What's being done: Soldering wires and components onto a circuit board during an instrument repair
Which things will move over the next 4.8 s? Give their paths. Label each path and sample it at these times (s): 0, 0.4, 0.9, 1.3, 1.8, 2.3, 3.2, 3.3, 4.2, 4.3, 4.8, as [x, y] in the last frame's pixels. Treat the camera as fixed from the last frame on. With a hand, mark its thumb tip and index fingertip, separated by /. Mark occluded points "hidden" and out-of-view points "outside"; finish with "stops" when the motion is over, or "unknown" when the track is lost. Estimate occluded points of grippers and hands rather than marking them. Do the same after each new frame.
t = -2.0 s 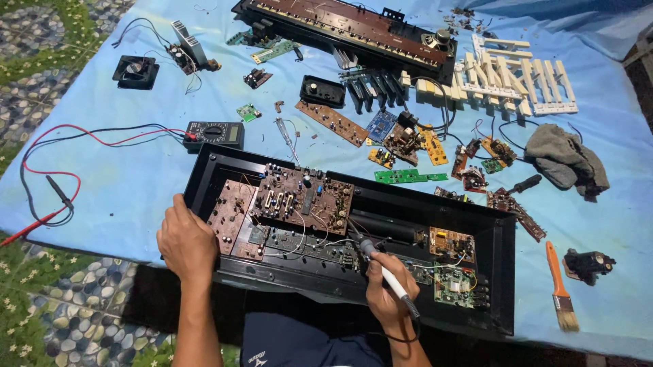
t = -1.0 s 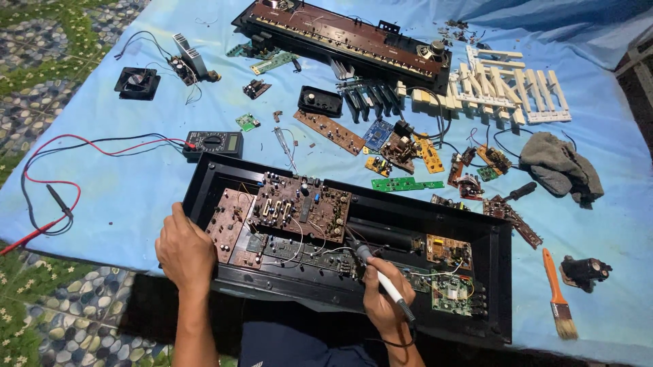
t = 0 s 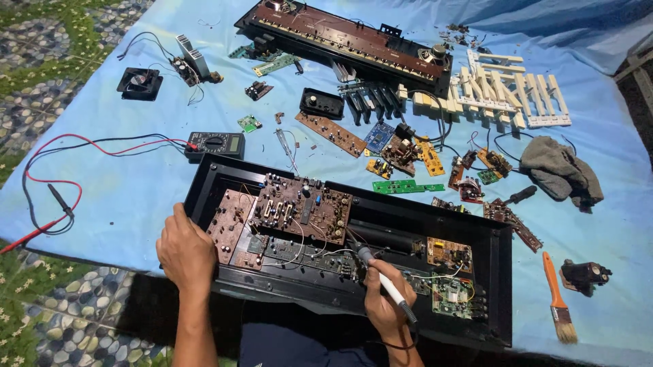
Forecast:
left hand: [188, 222]/[178, 206] [187, 222]/[178, 207] [188, 223]/[179, 208] [187, 221]/[178, 207] [187, 221]/[177, 206] [187, 223]/[177, 207] [189, 218]/[176, 202] [188, 214]/[177, 198] [331, 223]/[324, 198] [331, 224]/[321, 198] [315, 251]/[318, 233]

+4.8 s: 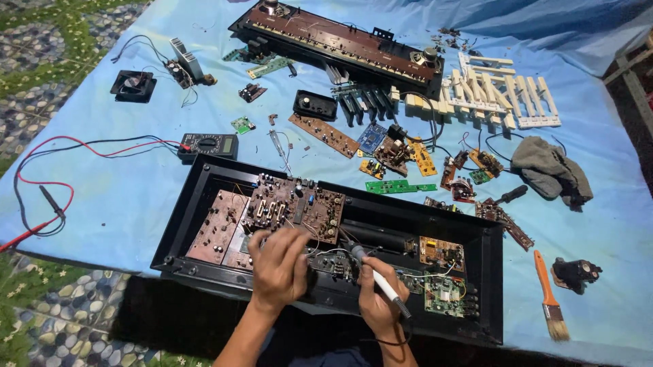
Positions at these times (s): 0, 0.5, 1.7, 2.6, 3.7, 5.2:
white and gray soldering iron: [379, 278] [379, 276] [379, 279] [379, 280] [380, 281] [375, 301]
left hand: [308, 253]/[311, 235] [300, 268]/[303, 266] [297, 275]/[284, 300] [299, 280]/[290, 300] [309, 270]/[302, 280] [301, 270]/[292, 290]
right hand: [362, 267]/[365, 258] [365, 266]/[366, 258] [363, 269]/[366, 260] [364, 269]/[366, 261] [364, 270]/[367, 262] [357, 290]/[357, 283]

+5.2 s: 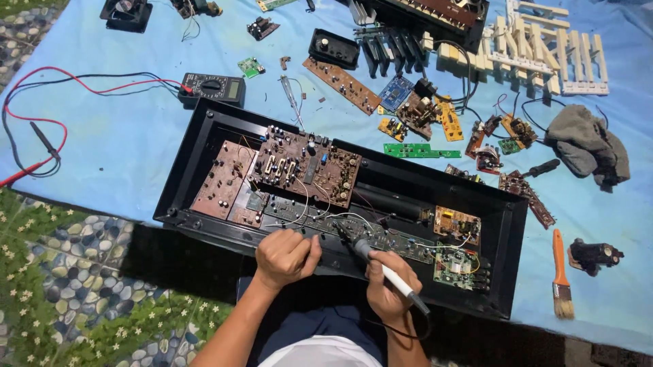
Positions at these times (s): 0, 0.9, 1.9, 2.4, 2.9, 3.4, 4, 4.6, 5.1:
white and gray soldering iron: [388, 272] [374, 267] [374, 268] [371, 263] [375, 254] [373, 251] stops
right hand: [370, 259]/[371, 252] [357, 256]/[360, 250] [357, 258]/[359, 251] [355, 254]/[358, 247] [361, 247]/[364, 239] stops

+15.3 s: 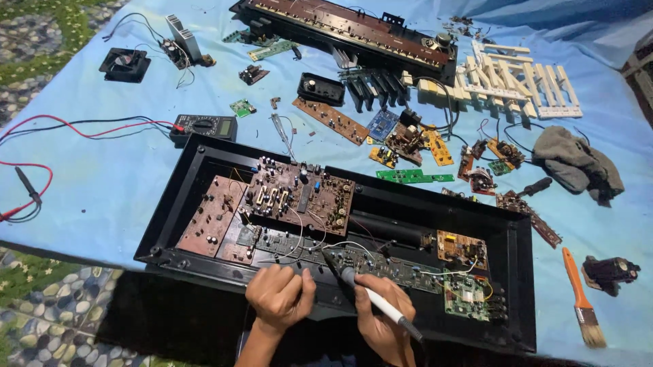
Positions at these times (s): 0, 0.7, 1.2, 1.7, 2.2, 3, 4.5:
white and gray soldering iron: [372, 297] [373, 295] [377, 297] [403, 281] [401, 273] stops
right hand: [353, 288]/[358, 279] [355, 288]/[359, 278] [358, 289]/[360, 278] [385, 269]/[389, 258] [383, 263]/[387, 252] stops

